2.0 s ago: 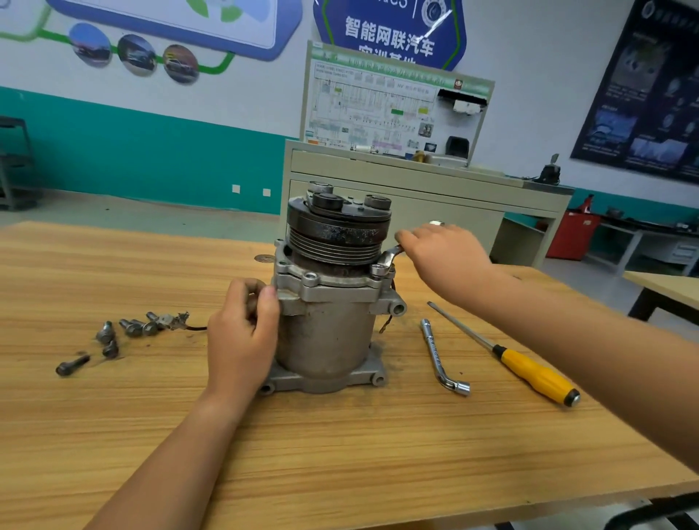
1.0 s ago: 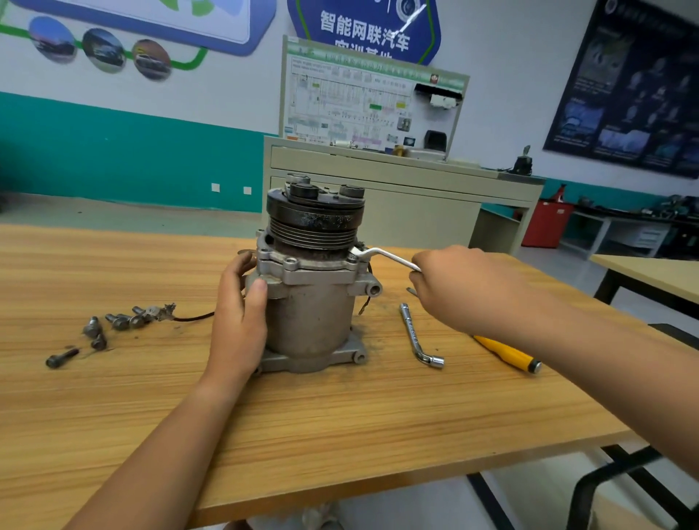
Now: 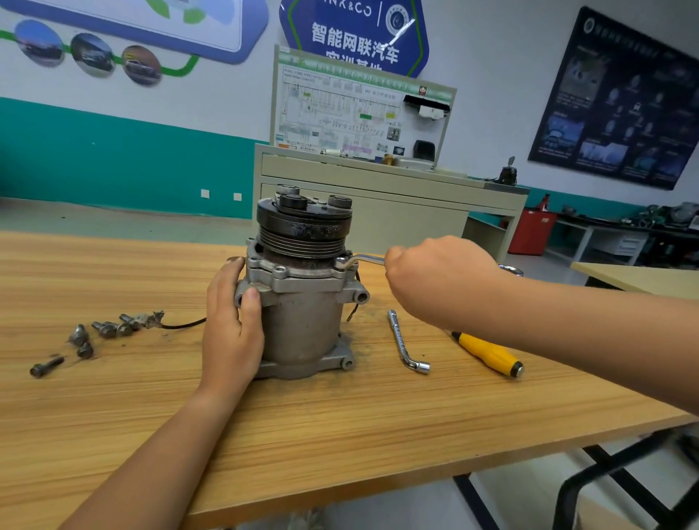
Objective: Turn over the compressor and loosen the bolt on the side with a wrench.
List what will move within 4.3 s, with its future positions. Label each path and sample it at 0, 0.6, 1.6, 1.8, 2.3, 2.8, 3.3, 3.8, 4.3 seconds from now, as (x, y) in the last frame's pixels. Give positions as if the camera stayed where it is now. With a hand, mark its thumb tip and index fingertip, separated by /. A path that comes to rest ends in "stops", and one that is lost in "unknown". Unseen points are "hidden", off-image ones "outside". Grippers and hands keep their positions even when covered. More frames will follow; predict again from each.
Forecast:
silver offset ring wrench: (381, 260) (363, 244) (375, 264) (383, 258) (354, 251) (402, 249) (383, 282) (372, 261) (386, 257)
right hand: (397, 267)/(406, 270) (376, 239)/(367, 237) (392, 279)/(383, 251) (396, 255)/(377, 239) (363, 239)/(348, 235) (409, 258)/(396, 247) (407, 284)/(392, 288) (398, 270)/(392, 276) (407, 265)/(395, 253)

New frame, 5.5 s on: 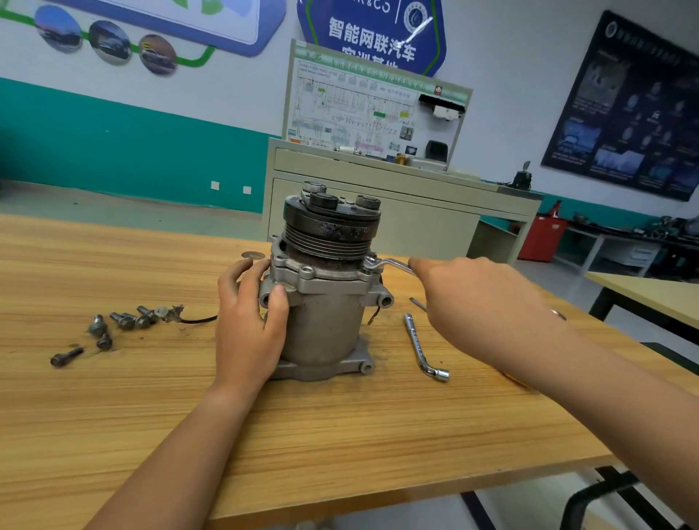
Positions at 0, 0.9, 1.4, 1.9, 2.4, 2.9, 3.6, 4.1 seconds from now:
silver offset ring wrench: (406, 269) (378, 247) (431, 271) (401, 264) (387, 248) (440, 232) (402, 256) (396, 258)
left hand: (276, 285)/(268, 255) (278, 284)/(262, 256) (269, 281)/(270, 274) (266, 281)/(269, 278) (266, 280)/(235, 240) (269, 281)/(249, 264) (270, 285)/(259, 315) (272, 287)/(265, 333)
right hand: (441, 275)/(410, 254) (399, 249)/(386, 243) (429, 276)/(423, 276) (429, 273)/(419, 269) (404, 242)/(388, 235) (437, 243)/(427, 243) (428, 258)/(420, 260) (432, 264)/(416, 264)

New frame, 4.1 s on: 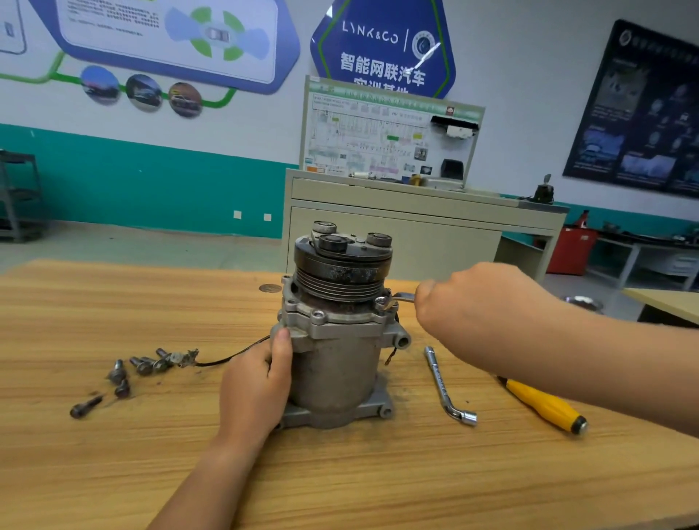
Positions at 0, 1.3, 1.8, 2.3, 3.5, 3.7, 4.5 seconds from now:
silver offset ring wrench: (411, 297) (391, 282) (434, 307) (410, 307) (449, 237) (441, 296) (423, 300)
right hand: (449, 303)/(432, 303) (413, 279)/(395, 268) (442, 315)/(428, 302) (446, 326)/(421, 301) (445, 253)/(434, 232) (444, 302)/(426, 280) (440, 301)/(423, 285)

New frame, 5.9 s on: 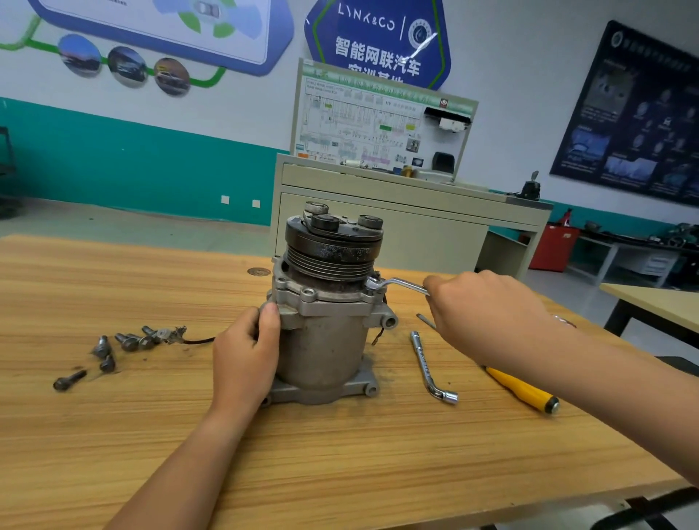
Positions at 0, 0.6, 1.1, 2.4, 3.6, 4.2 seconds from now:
silver offset ring wrench: (421, 290) (415, 284) (406, 286) (423, 290) (382, 264) (417, 287)
right hand: (434, 293)/(430, 293) (416, 294)/(436, 293) (422, 297)/(421, 295) (432, 296)/(425, 299) (394, 255)/(373, 243) (450, 292)/(413, 264)

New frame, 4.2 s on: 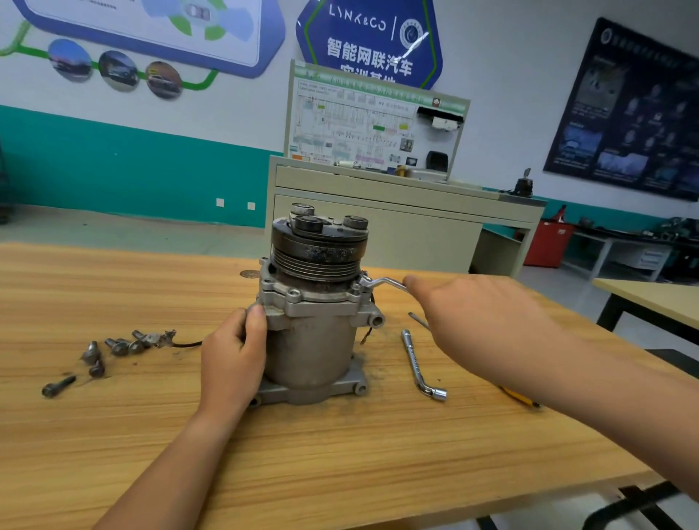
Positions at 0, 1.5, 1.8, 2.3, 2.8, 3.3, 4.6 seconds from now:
silver offset ring wrench: (402, 286) (414, 248) (405, 288) (395, 368) (405, 287) (403, 271) (386, 285)
right hand: (434, 290)/(398, 263) (422, 266)/(432, 272) (435, 293)/(422, 294) (418, 370)/(409, 369) (440, 294)/(426, 287) (420, 273)/(416, 269) (425, 297)/(397, 264)

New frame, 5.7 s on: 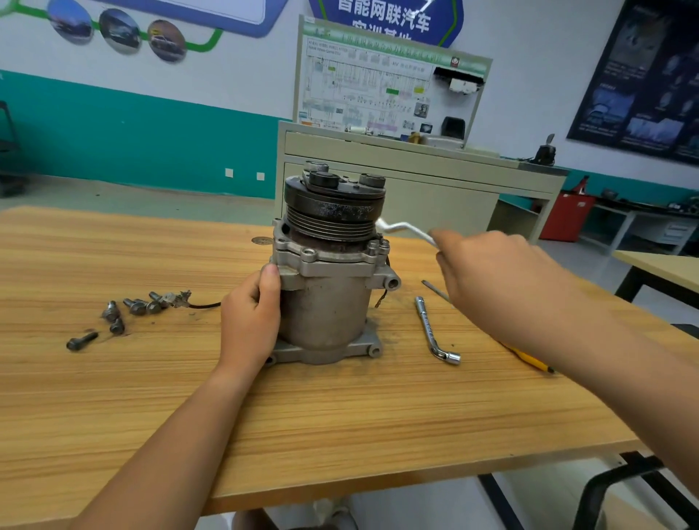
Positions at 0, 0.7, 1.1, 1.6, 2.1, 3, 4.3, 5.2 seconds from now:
silver offset ring wrench: (428, 238) (406, 235) (390, 220) (439, 236) (395, 238) (394, 223) (412, 240) (416, 231)
right hand: (449, 249)/(432, 236) (435, 233)/(410, 222) (415, 210)/(391, 201) (453, 244)/(435, 228) (430, 253)/(405, 228) (432, 223)/(413, 214) (438, 248)/(429, 245) (430, 240)/(420, 233)

